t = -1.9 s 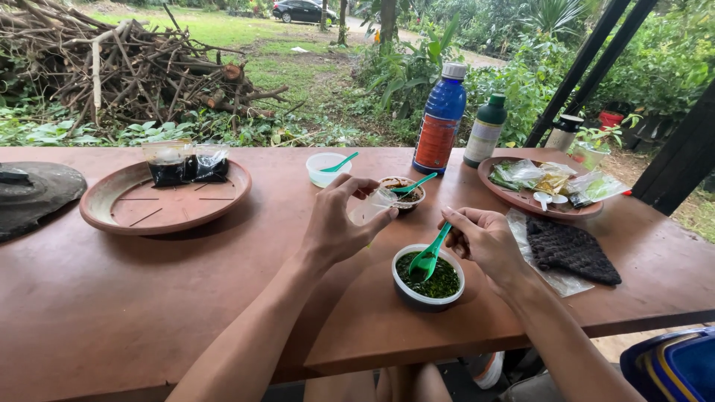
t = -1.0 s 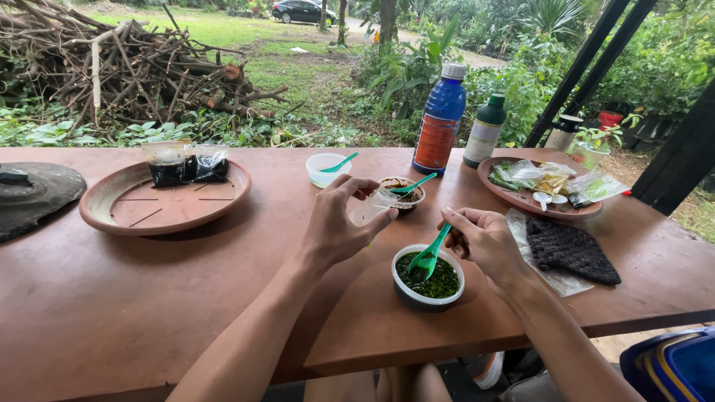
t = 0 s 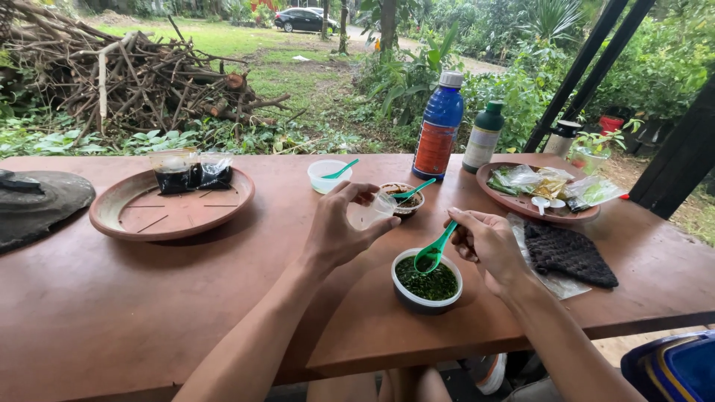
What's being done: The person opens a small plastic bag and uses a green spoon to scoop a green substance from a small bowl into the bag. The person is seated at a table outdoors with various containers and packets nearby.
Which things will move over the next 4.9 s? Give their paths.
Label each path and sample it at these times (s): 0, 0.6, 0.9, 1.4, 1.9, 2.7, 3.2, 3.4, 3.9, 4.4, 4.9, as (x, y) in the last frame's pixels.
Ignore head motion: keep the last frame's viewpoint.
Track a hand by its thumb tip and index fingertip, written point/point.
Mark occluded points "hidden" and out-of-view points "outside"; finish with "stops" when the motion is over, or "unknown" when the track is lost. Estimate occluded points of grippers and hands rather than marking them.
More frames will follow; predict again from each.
green plastic spoon: (435, 249) (440, 237) (441, 229) (429, 214) (397, 217) (396, 206) (399, 209) (394, 213) (401, 214) stops
small clear plastic bag: (374, 212) (377, 222) (382, 227) (386, 236) (380, 231) (382, 224) (383, 233) (378, 237) stops
left hand: (396, 223)/(376, 190) (399, 237)/(388, 201) (402, 243)/(393, 208) (407, 248)/(399, 217) (404, 240)/(395, 210) (404, 231)/(390, 192) (400, 239)/(389, 189) (401, 256)/(398, 208) (394, 254)/(396, 219) (402, 250)/(395, 210) (401, 249)/(396, 208)
right hand: (451, 208)/(448, 225) (462, 205)/(455, 217) (466, 196)/(461, 210) (460, 183)/(451, 198) (420, 192)/(411, 199) (421, 186)/(412, 186) (423, 171)/(417, 185) (421, 176)/(413, 190) (427, 176)/(419, 189) (430, 174)/(422, 197) (428, 175)/(422, 202)

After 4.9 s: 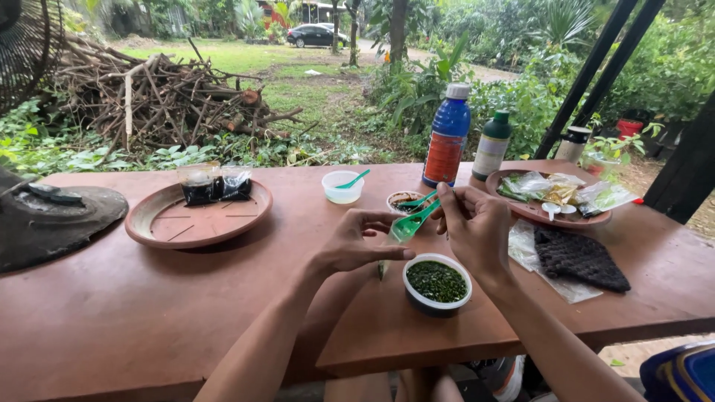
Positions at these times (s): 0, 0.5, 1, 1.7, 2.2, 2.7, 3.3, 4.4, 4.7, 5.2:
green plastic spoon: (413, 222) (416, 216) (455, 220) (455, 266) (452, 266) (448, 272) (449, 270) (450, 269) (451, 266) (456, 245)
left hand: (414, 255)/(408, 217) (412, 252)/(401, 212) (412, 250)/(399, 213) (409, 230)/(397, 224) (407, 231)/(395, 211) (408, 239)/(392, 208) (409, 243)/(390, 204) (411, 247)/(393, 209) (411, 245)/(393, 209) (412, 256)/(402, 222)
right hand: (438, 185)/(433, 210) (452, 181)/(443, 201) (490, 191)/(480, 204) (485, 233)/(476, 246) (481, 234)/(473, 247) (472, 239)/(469, 249) (466, 243)/(468, 247) (477, 241)/(471, 248) (479, 238)/(474, 246) (484, 221)/(478, 228)

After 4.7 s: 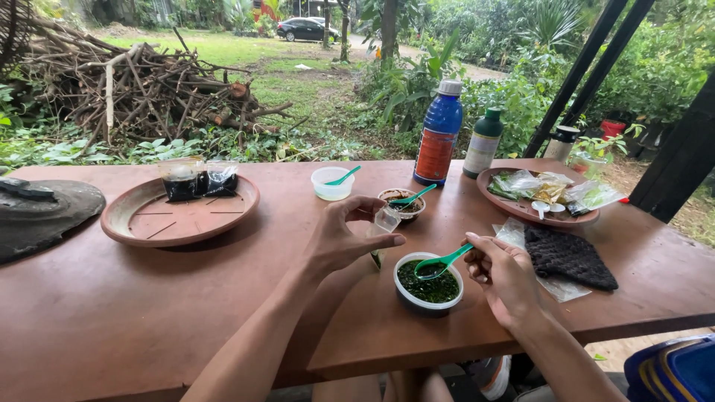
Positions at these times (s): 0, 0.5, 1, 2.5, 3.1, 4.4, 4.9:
green plastic spoon: (441, 262) (446, 242) (430, 226) (452, 219) (445, 264) stops
small clear plastic bag: (381, 232) (381, 244) (380, 257) (389, 243) (378, 229) stops
left hand: (402, 242)/(383, 205) (402, 253)/(392, 218) (402, 260)/(397, 232) (398, 253)/(395, 221) (396, 235)/(380, 202) (394, 235)/(376, 203) (395, 229)/(376, 202)
right hand: (469, 235)/(464, 243) (475, 218)/(469, 225) (461, 202)/(454, 212) (491, 203)/(483, 208) (477, 235)/(471, 243) stops

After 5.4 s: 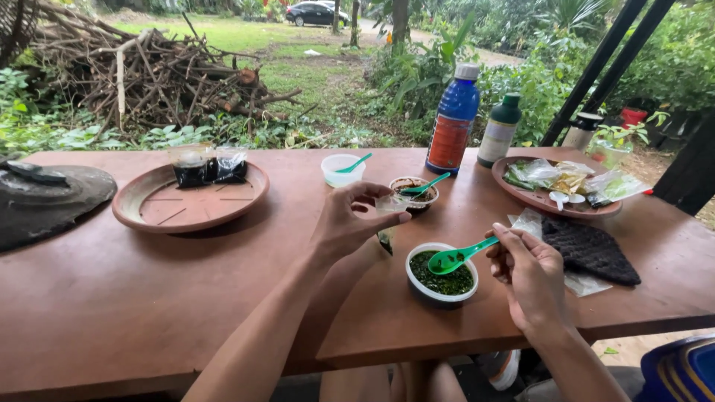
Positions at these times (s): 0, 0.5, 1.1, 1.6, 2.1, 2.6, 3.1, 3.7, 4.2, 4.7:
left hand: (406, 217)/(392, 196) (405, 216)/(391, 196) (407, 219)/(390, 192) (406, 231)/(389, 196) (409, 235)/(396, 199) (413, 236)/(395, 197) (414, 231)/(401, 201) (419, 228)/(409, 216) (415, 224)/(403, 201) (411, 216)/(395, 192)

